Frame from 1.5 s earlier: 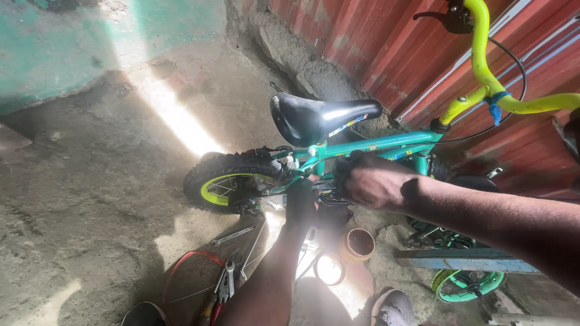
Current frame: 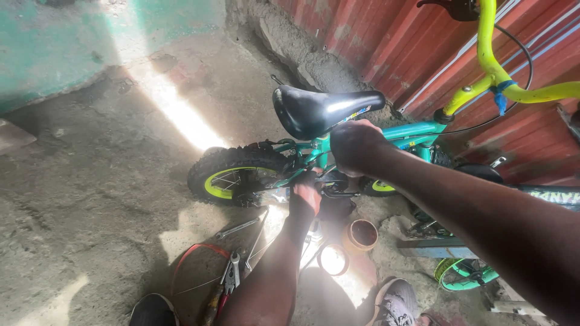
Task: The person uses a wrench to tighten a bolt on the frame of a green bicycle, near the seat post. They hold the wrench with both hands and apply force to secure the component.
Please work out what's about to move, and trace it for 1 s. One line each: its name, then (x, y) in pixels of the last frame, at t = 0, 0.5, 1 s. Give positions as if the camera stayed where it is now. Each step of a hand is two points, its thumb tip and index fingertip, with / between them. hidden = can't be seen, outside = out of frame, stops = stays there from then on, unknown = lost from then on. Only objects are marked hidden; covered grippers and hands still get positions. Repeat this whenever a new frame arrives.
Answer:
left hand: (316, 176)/(318, 171) (315, 188)/(314, 176) (311, 177)/(312, 171)

